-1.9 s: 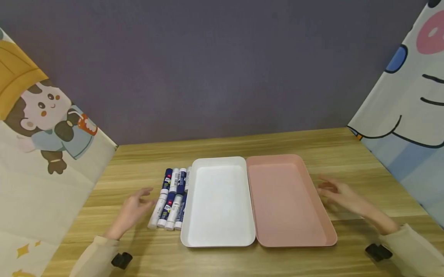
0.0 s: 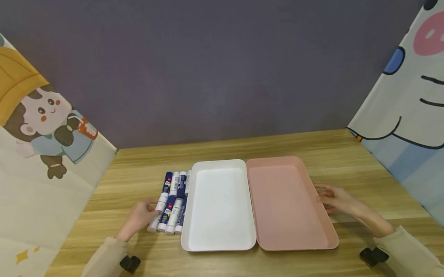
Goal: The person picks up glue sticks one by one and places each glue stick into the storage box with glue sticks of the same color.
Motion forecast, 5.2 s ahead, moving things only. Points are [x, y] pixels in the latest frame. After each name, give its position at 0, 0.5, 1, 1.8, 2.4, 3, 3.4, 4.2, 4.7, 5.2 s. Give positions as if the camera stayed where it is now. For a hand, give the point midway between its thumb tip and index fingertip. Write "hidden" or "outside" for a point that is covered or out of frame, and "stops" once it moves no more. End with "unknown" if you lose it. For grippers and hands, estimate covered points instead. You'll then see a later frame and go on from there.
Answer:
white glue stick: [157, 215] [158, 208] [174, 197] [209, 179] [232, 172] [255, 171] [273, 174] [284, 182] [281, 183] [278, 183]
left hand: [158, 209] [160, 203] [177, 191] [214, 175] [238, 168] [261, 165] [280, 167] [290, 177] [288, 179] [285, 180]

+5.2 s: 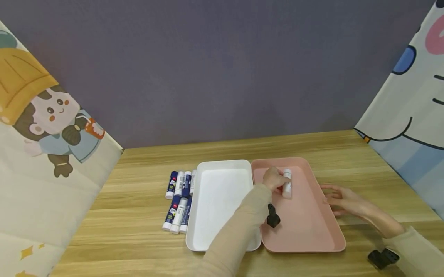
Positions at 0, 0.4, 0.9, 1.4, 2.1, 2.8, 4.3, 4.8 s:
white glue stick: [287, 183] [288, 183] [304, 188] stops
left hand: [291, 181] [290, 179] [286, 170] [272, 164] [236, 164] [204, 168] [171, 180] [169, 182]

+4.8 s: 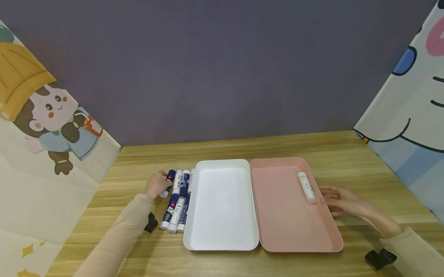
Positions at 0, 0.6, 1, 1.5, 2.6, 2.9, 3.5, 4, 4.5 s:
dark blue glue stick: [168, 183] [168, 182] [168, 180] [173, 178] [193, 172] [198, 174] [216, 173] [226, 178] [233, 177]
left hand: [169, 181] [168, 179] [168, 178] [173, 175] [196, 168] [202, 169] [219, 170] [230, 175] [236, 176]

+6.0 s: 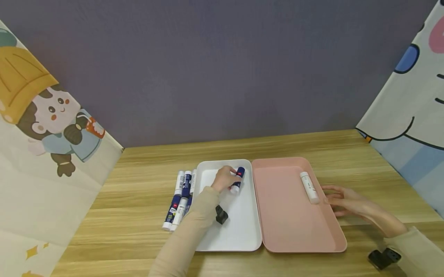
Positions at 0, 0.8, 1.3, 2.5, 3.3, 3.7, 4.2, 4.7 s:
dark blue glue stick: [237, 180] [244, 187] stops
left hand: [241, 178] [236, 175] [225, 178] [188, 182] [174, 195] [171, 202] [170, 206] [170, 208]

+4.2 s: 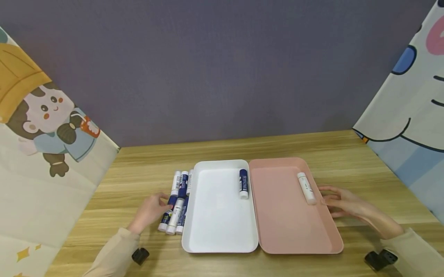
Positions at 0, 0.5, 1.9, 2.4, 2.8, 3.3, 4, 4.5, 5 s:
dark blue glue stick: [167, 213] [167, 213] [166, 211] [171, 205] [177, 199] [185, 193] [196, 185] [207, 178] [216, 176]
left hand: [170, 205] [170, 206] [168, 204] [173, 198] [179, 191] [187, 185] [198, 178] [209, 171] [218, 169]

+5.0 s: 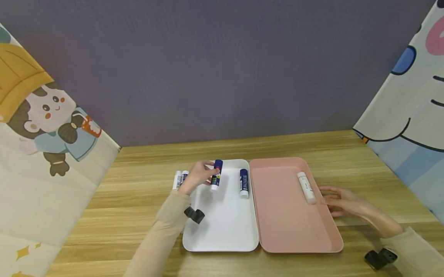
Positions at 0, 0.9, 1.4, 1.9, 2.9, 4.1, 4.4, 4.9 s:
dark blue glue stick: [216, 175] [226, 178] [227, 179] [227, 180] [238, 176] stops
left hand: [219, 169] [228, 173] [228, 175] [229, 175] [224, 162] [194, 162] [188, 163] [181, 167]

